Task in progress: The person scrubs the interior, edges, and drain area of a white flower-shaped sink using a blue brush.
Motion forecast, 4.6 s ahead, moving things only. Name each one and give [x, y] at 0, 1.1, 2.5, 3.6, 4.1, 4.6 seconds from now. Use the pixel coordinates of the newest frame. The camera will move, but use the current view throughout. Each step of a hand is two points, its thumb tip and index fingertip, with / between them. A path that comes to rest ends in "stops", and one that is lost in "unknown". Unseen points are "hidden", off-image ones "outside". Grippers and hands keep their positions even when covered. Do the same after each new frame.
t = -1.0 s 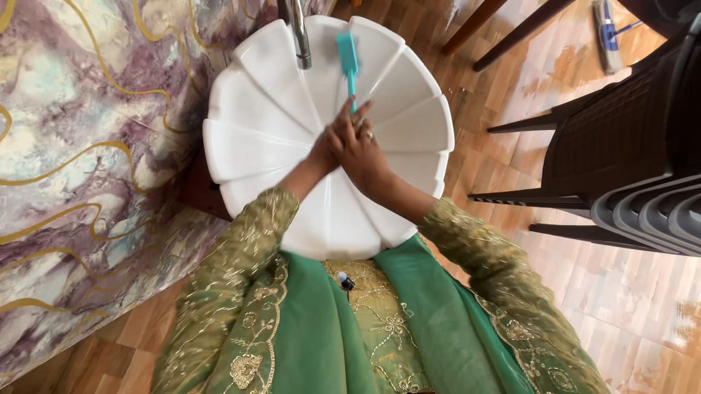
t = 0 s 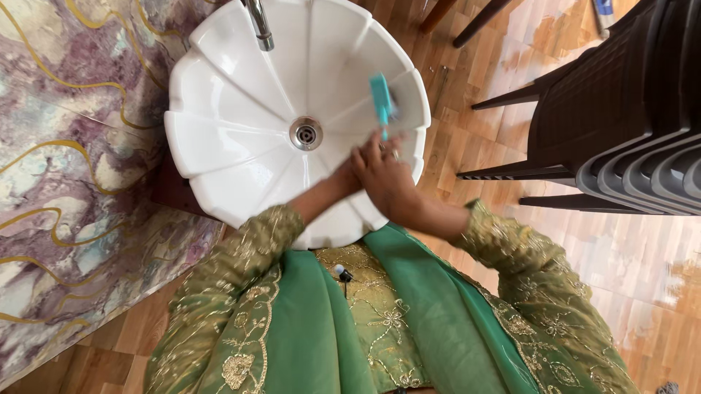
blue scrub brush: [382, 109] [378, 155] [281, 139] [290, 46] [301, 78] [342, 125]
left hand: [386, 159]/[396, 142] [380, 195]/[387, 181] [329, 187]/[332, 172] [318, 113]/[320, 92] [338, 137]/[342, 121] [351, 171]/[361, 153]
right hand: [371, 172]/[358, 143] [401, 211]/[373, 174] [349, 205]/[314, 164] [307, 124]/[283, 99] [333, 153]/[308, 127] [345, 188]/[325, 154]

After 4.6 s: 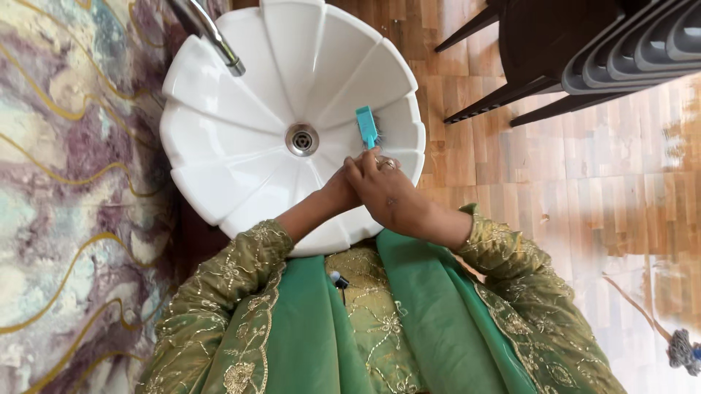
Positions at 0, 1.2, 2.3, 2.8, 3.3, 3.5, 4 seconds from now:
blue scrub brush: [368, 131] [345, 185] [335, 124] [323, 96] [355, 79] [363, 106] [348, 73]
left hand: [374, 176]/[385, 158] [368, 210]/[369, 200] [366, 171]/[365, 156] [348, 158]/[343, 151] [362, 151]/[366, 143] [369, 167]/[374, 159] [366, 142]/[366, 137]
right hand: [373, 191]/[354, 159] [403, 220]/[361, 195] [382, 205]/[353, 173] [362, 187]/[343, 151] [358, 168]/[345, 136] [363, 176]/[351, 149] [359, 159]/[346, 137]

